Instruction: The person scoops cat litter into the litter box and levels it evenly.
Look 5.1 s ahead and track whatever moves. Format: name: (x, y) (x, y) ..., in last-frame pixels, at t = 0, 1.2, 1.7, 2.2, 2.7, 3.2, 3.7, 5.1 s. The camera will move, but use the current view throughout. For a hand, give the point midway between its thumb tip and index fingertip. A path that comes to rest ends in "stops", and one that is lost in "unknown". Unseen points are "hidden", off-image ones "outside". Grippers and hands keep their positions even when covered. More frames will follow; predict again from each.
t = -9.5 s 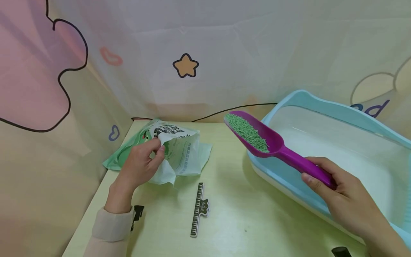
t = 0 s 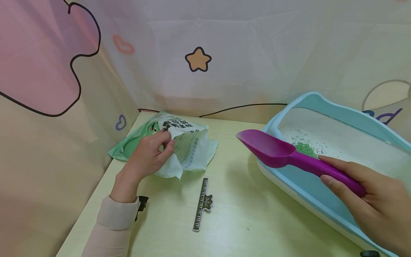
purple plastic scoop: (290, 156) (232, 163) (221, 162) (208, 159) (198, 160) (195, 158) (192, 156) (184, 146)
right hand: (316, 165) (251, 166) (237, 164) (221, 160) (208, 160) (204, 158) (202, 155) (190, 146)

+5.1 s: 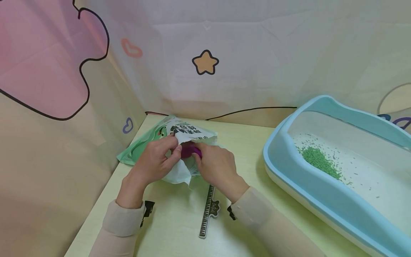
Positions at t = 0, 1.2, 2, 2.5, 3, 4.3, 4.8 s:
purple plastic scoop: (191, 151) hidden hidden hidden hidden (199, 147) (201, 149)
right hand: (197, 150) (190, 146) (190, 146) (193, 153) (194, 153) (208, 156) (214, 161)

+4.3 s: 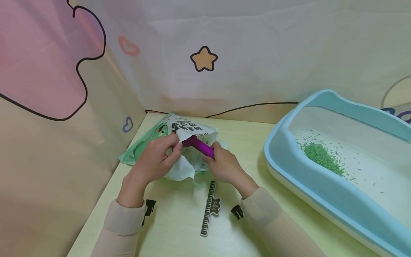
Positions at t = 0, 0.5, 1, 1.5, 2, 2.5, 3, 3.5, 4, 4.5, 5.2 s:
purple plastic scoop: (199, 145) (201, 147) (207, 151) (209, 151) (210, 153) (210, 152) (211, 153) (213, 154) (214, 159) (217, 159) (218, 158)
right hand: (208, 154) (215, 158) (223, 165) (226, 170) (228, 171) (231, 169) (232, 167) stops

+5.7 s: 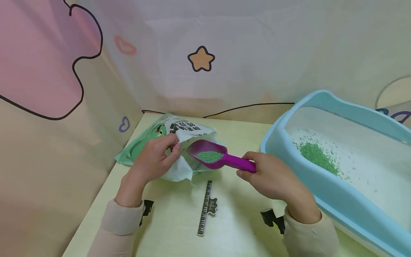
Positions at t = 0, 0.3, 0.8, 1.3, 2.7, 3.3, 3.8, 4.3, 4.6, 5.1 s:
purple plastic scoop: (220, 157) (225, 156) (245, 156) (271, 139) (365, 124) (380, 126) (379, 125) (373, 123) (374, 122) (377, 120)
right hand: (238, 168) (244, 170) (263, 173) (284, 158) (379, 147) (391, 145) (390, 145) (384, 146) stops

